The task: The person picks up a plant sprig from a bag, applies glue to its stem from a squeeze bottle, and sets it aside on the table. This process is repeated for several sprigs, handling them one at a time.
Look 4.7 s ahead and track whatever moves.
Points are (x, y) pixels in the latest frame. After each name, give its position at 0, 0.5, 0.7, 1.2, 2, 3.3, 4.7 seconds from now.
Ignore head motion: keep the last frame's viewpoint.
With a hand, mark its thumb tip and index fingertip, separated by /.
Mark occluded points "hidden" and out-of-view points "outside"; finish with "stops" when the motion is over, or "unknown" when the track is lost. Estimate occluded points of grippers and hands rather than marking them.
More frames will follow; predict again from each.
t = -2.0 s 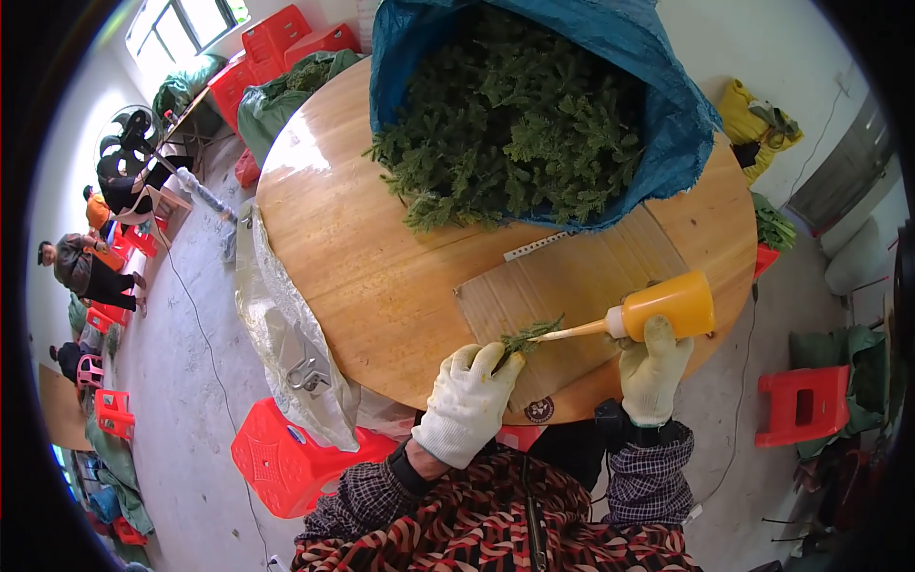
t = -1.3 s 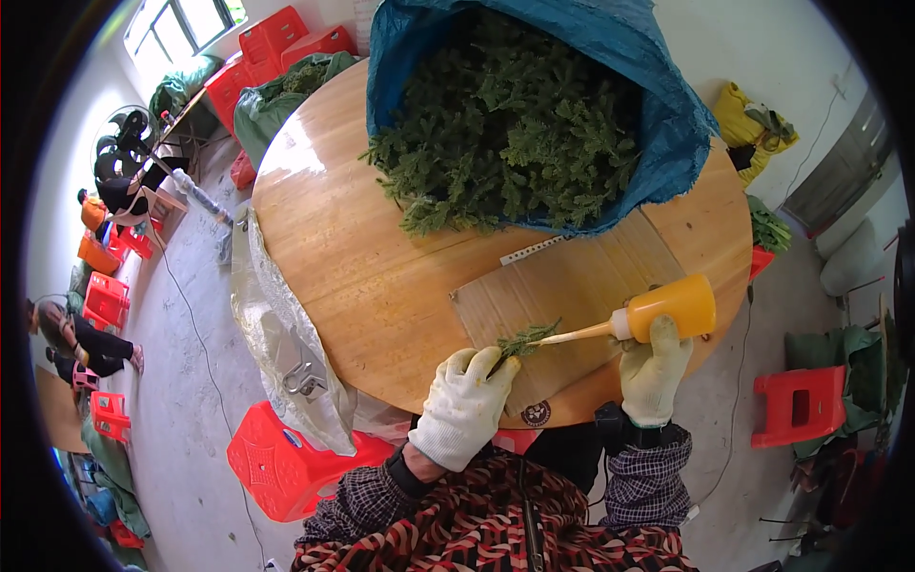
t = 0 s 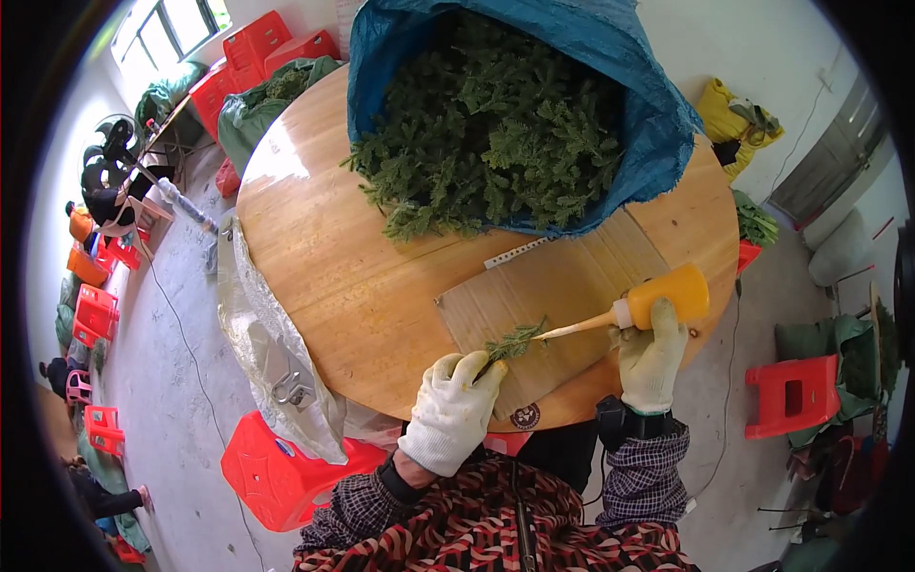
orange squeeze glue bottle: (662, 299) (659, 298) (657, 296) (663, 284) (676, 286) (689, 293) (685, 298)
left hand: (487, 389)/(500, 367) (493, 386)/(498, 361) (512, 388)/(519, 358) (511, 386)/(516, 354) (510, 385)/(516, 355) (262, 333)/(256, 320) (508, 381)/(513, 351)
right hand: (662, 299)/(646, 293) (661, 297)/(643, 292) (658, 291)/(642, 288) (663, 279)/(650, 277) (676, 279)/(664, 279) (691, 286)/(681, 279) (689, 290)/(677, 286)

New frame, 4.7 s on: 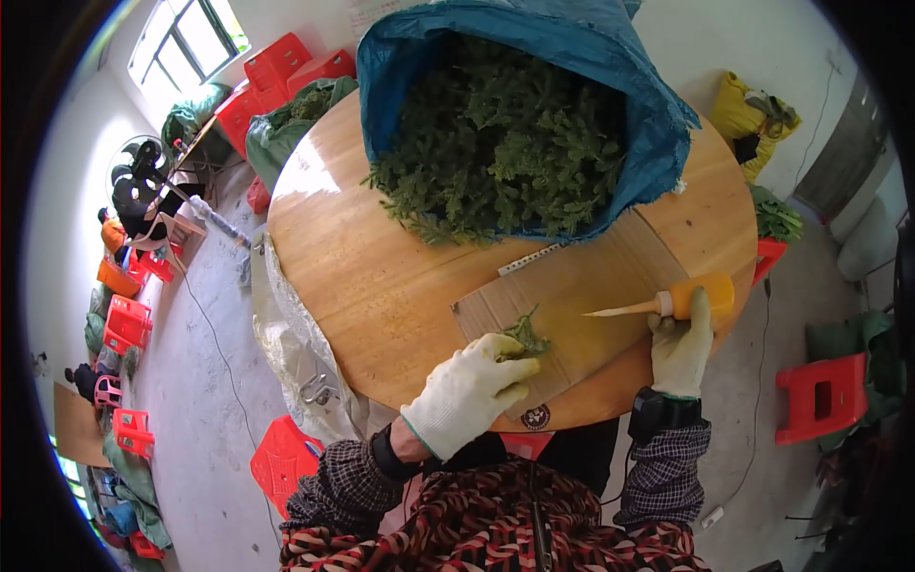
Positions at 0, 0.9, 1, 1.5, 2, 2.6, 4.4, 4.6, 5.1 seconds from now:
orange squeeze glue bottle: (698, 299) (632, 297) (609, 294) (610, 290) (636, 313) (628, 324) (618, 310) stops
green plant sprig: (529, 342) (521, 359) (522, 360) (511, 361) (523, 394) (555, 376) (544, 364) stops
left hand: (518, 384)/(524, 354) (507, 387)/(509, 377) (507, 390)/(509, 379) (503, 387)/(501, 382) (509, 383)/(507, 376) (530, 369)/(522, 362) (519, 389)/(525, 369) (534, 401)/(541, 379) (529, 397)/(525, 386)
right hand: (702, 290)/(690, 287) (637, 294)/(615, 293) (616, 290)/(591, 291) (614, 283)/(586, 285) (649, 307)/(611, 305) (626, 320)/(593, 312) (619, 311)/(599, 296) stops

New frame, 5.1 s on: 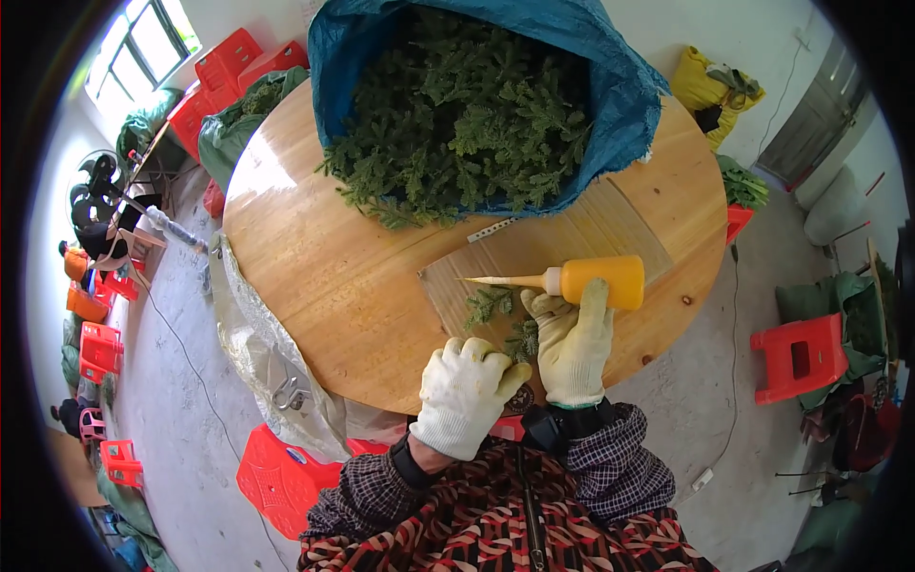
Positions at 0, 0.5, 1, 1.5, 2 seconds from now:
orange squeeze glue bottle: (599, 282) (600, 282) (602, 284) (646, 289) (663, 312)
left hand: (509, 379)/(504, 367) (500, 361)/(499, 353) (492, 370)/(506, 351) (505, 382)/(513, 355) (508, 381)/(516, 354)
right hand: (603, 282)/(576, 271) (605, 282)/(576, 272) (609, 282)/(577, 273) (657, 289)/(622, 275) (667, 315)/(642, 304)

